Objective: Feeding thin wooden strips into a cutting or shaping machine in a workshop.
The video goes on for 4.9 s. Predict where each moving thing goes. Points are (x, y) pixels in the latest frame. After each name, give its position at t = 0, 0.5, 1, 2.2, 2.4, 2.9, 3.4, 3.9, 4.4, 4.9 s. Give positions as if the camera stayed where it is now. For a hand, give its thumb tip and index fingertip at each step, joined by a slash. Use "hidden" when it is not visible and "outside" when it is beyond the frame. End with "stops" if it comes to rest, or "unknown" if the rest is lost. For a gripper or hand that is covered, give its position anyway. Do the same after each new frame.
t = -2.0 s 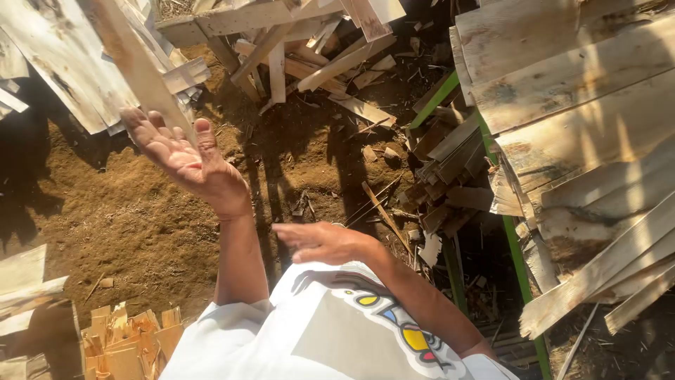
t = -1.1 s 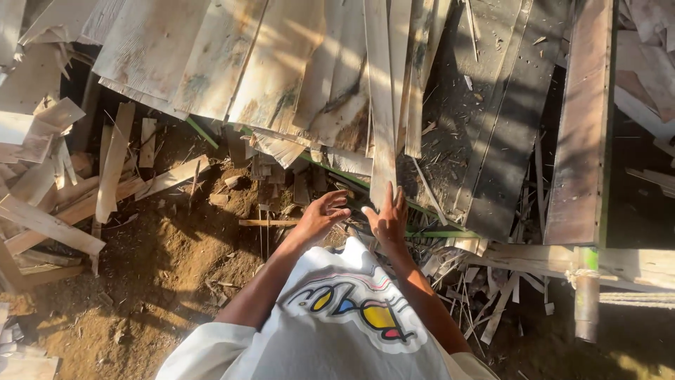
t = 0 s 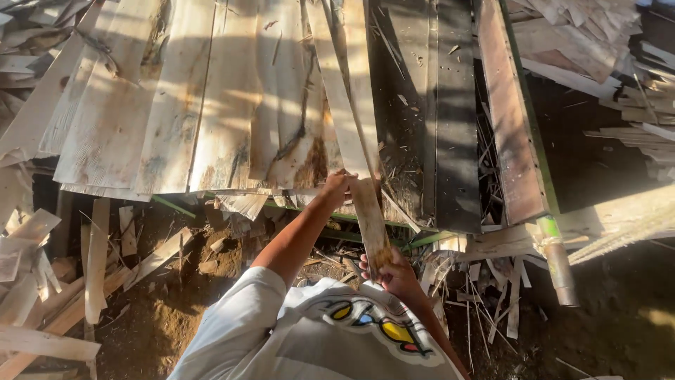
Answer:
narrow veneer strip with ragged tip: (356, 148) (377, 148) (397, 147) (338, 160) (339, 166) (323, 161) (393, 150) (412, 187) (402, 168) (360, 149)
narrow veneer strip with brown end: (333, 79) (345, 87) (311, 166) stops
green cutter lever with blade: (515, 116) (515, 116) (515, 116) (515, 180) (514, 180) (488, 188) (511, 172) (511, 171) (506, 163) (492, 123)
left hand: (357, 174)/(356, 172) (366, 176)/(363, 174) (378, 152)/(354, 145) (403, 177)/(398, 174) (403, 179)/(398, 178) (400, 179)/(395, 178) (416, 204)/(411, 204) (393, 229)/(382, 213) (397, 221)/(388, 216) (390, 232)/(379, 220)
right hand: (382, 269)/(376, 245) (404, 220)/(382, 222) (428, 256)/(416, 242) (504, 300)/(525, 268) (506, 296)/(526, 262) (474, 295)/(489, 277) (505, 297)/(510, 282) (506, 291)/(513, 277) (506, 291)/(511, 279) (424, 288)/(419, 281)

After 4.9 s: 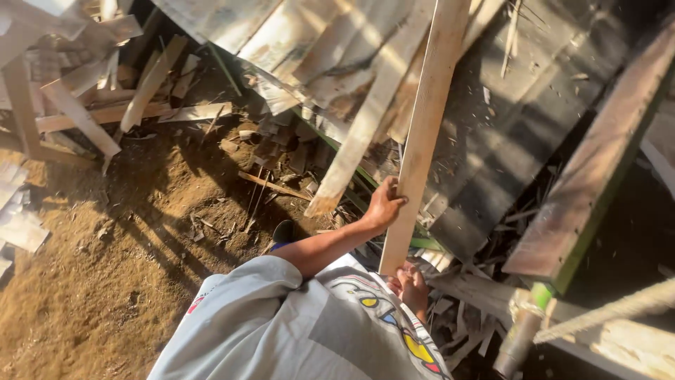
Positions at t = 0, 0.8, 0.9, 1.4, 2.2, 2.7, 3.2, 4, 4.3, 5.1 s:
narrow veneer strip with brown end: (380, 100) (380, 100) (380, 100) (391, 92) (351, 42) (340, 99) (377, 99) (425, 90) (423, 135) (394, 120)
green cutter lever with blade: (596, 164) (596, 164) (596, 164) (596, 164) (596, 164) (542, 237) (568, 242) (544, 230) (555, 230) (565, 228)
left hand: (406, 198)/(403, 182) (118, 82)/(111, 85) (238, 138)/(240, 134) (331, 198)/(338, 187) (372, 103)/(375, 104) (389, 143)/(388, 142) (428, 147)/(425, 140) (438, 155)/(436, 146) (390, 133)/(393, 131) (401, 161)/(396, 159)
right hand: (401, 270)/(402, 263) (198, 135)/(197, 110) (286, 154)/(295, 137) (341, 187)/(367, 184) (420, 242)/(431, 236) (523, 349)/(505, 322) (501, 356)/(539, 328) (462, 328)/(480, 315) (468, 324)/(486, 314) (468, 331)/(487, 324)

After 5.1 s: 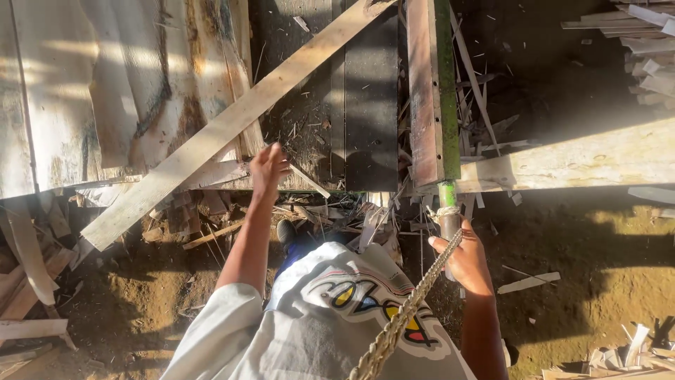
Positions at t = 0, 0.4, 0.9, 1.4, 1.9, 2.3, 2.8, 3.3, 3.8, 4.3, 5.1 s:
narrow veneer strip with brown end: (237, 118) (235, 122) (211, 109) (213, 92) (194, 109) (137, 166) (54, 245) hidden hidden hidden hidden
green cutter lever with blade: (432, 95) (434, 83) (437, 92) (456, 109) (420, 125) outside stops
straight stained veneer sheet: (13, 106) (13, 106) (13, 106) (13, 106) (13, 106) (13, 106) (13, 106) (13, 106) (13, 106) (13, 106) outside
left hand: (277, 146)/(275, 144) (261, 105)/(269, 103) (243, 113)/(243, 108) (254, 103)/(246, 98) (244, 109)/(242, 107) (218, 172)/(211, 163) (123, 266)/(120, 254) (33, 333)/(52, 328) (139, 265)/(139, 258) (44, 187)/(5, 186) (51, 165)/(57, 165)
right hand: (431, 239)/(442, 218) (434, 239)/(446, 217) (426, 235)/(436, 214) (450, 243)/(459, 222) (412, 237)/(417, 224) (450, 220)/(426, 207) (300, 215)/(304, 197) (60, 349)/(66, 329) (204, 269)/(209, 255) (109, 215)/(113, 198) (96, 195)/(110, 164)

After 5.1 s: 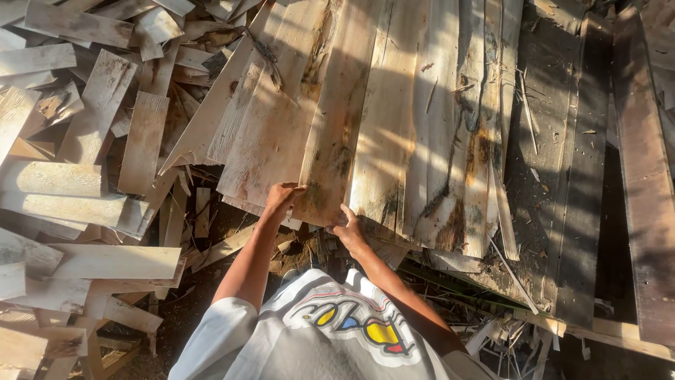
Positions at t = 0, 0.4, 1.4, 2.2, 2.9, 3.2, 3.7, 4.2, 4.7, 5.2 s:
straight stained veneer sheet: (340, 111) (349, 108) (384, 126) stops
wide wavy-edged veneer sheet: (435, 116) (435, 116) (435, 116) (435, 141) (434, 140) (445, 131) (465, 173) (445, 181) (465, 167) (414, 161)
left hand: (306, 188)/(299, 187) (321, 180)/(318, 175) (351, 241)/(351, 220) (360, 255)/(360, 230) (359, 253)/(357, 229) (360, 251)/(359, 229) (404, 215)/(417, 235) (417, 227)/(394, 211) (437, 197)/(438, 211) (372, 225)/(373, 216)
right hand: (329, 228)/(341, 204) (366, 222)/(385, 199) (387, 234)/(409, 217) (390, 222)/(406, 210) (411, 218)/(414, 215) (436, 193)/(440, 187) (456, 306)/(446, 296) (425, 337)/(431, 316) (403, 302)/(410, 288) (345, 287)/(347, 272)

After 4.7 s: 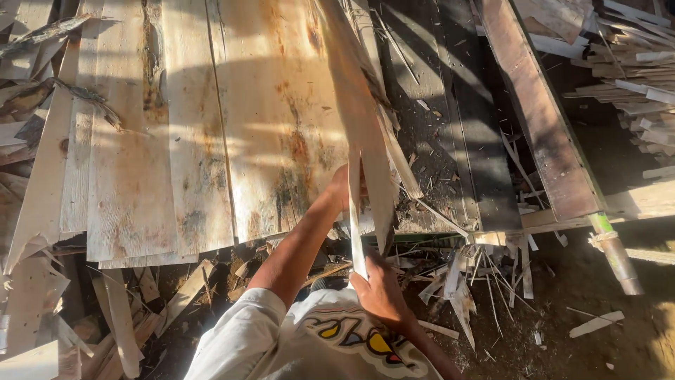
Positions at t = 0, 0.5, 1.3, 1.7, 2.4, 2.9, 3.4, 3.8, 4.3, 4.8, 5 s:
green cutter lever with blade: (543, 111) (543, 111) (543, 111) (543, 111) (543, 111) (543, 111) (543, 111) (543, 111) (538, 127) (572, 123) (555, 128)
wide wavy-edged veneer sheet: (359, 121) (315, 135) (284, 185) (278, 193) (271, 195) (264, 191) (364, 145) (476, 128) (465, 144) (466, 137) (472, 141)
veneer sheet with dark knot: (378, 84) (378, 84) (337, 132) (323, 131) (396, 105) (358, 134) stops
left hand: (359, 157)/(368, 170) (312, 212)/(312, 202) (276, 292)/(261, 279) (284, 293)/(278, 285) (287, 283)/(284, 276) (294, 274)/(287, 269) (377, 244)/(372, 239) (468, 229)/(457, 209) (448, 232)/(440, 216) (448, 226)/(447, 215) (457, 227)/(448, 203)
right hand: (353, 274)/(358, 258) (311, 280)/(309, 265) (342, 186)/(353, 182) (324, 173)/(342, 170) (384, 146)/(388, 146) (353, 190)/(373, 167) (394, 277)/(386, 249) (471, 228)/(470, 211) (584, 246)/(549, 240) (597, 261)/(589, 238) (572, 262)/(572, 239)

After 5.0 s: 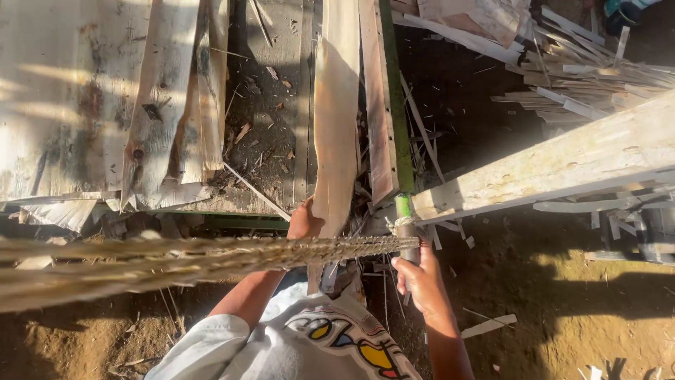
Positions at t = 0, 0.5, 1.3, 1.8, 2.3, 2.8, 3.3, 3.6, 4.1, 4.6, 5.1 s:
green cutter lever with blade: (384, 106) (380, 126) (385, 121) (389, 112) (390, 116) (392, 114) (393, 116) (392, 116) (381, 128) (374, 141) (388, 135)
wide wavy-edged veneer sheet: (336, 127) (341, 142) (325, 125) (330, 114) (337, 133) (348, 138) (349, 140) (352, 131) (349, 129) (349, 135) (343, 126)
left hand: (319, 221)/(316, 195) (323, 221)/(317, 197) (350, 187)/(324, 160) (330, 150)/(330, 151) (322, 196)/(310, 169) (338, 222)/(328, 192) (338, 208)/(327, 180) (342, 184)/(332, 156) (342, 174)/(332, 148) (343, 179)/(333, 154) (340, 149)/(346, 151)
right hand: (394, 260)/(405, 234) (378, 263)/(389, 245) (390, 262)/(397, 249) (395, 266)/(399, 248) (396, 266)/(402, 245) (408, 263)/(411, 242) (403, 264)/(408, 243) (402, 264)/(405, 244) (386, 266)/(399, 249) (371, 276)/(384, 263) (392, 266)/(397, 257)

